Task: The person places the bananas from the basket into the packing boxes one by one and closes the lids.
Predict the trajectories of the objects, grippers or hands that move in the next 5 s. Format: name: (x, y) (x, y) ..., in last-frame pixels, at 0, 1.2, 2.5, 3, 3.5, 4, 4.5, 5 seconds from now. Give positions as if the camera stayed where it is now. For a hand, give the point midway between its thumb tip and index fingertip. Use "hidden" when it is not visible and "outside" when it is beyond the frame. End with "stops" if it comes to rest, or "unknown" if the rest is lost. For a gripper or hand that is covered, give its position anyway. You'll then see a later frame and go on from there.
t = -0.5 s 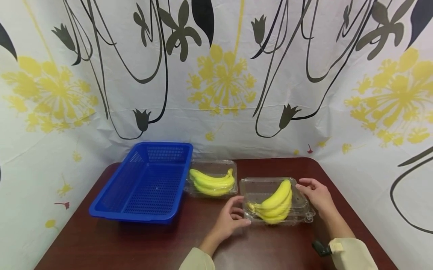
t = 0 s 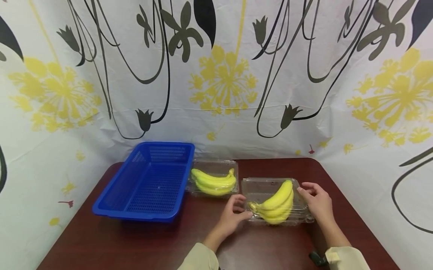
clear plastic clamshell box with bananas: (276, 200) (275, 200) (273, 194) (273, 192) (271, 192) (271, 191) (270, 186) (268, 180)
left hand: (252, 205) (253, 207) (253, 205) (252, 202) (251, 201) (251, 199) (250, 198) (245, 199)
right hand: (305, 186) (305, 187) (311, 193) (310, 194) (308, 196) (308, 197) (305, 194) (302, 188)

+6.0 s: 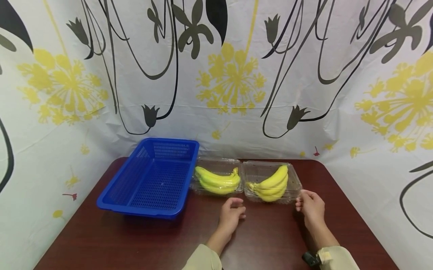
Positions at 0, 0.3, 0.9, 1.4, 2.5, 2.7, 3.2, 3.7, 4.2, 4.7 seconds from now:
left hand: (248, 205) (248, 206) (248, 207) (248, 207) (248, 200) (250, 196) (254, 191) stops

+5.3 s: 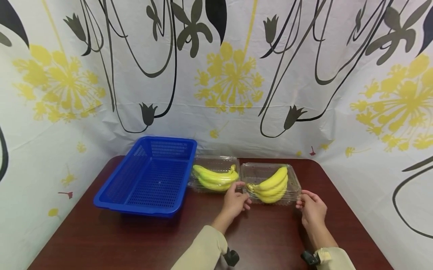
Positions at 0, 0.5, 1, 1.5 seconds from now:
left hand: (251, 190) (251, 189) (249, 188) (240, 185)
right hand: (304, 193) (305, 193) (311, 192) (310, 186)

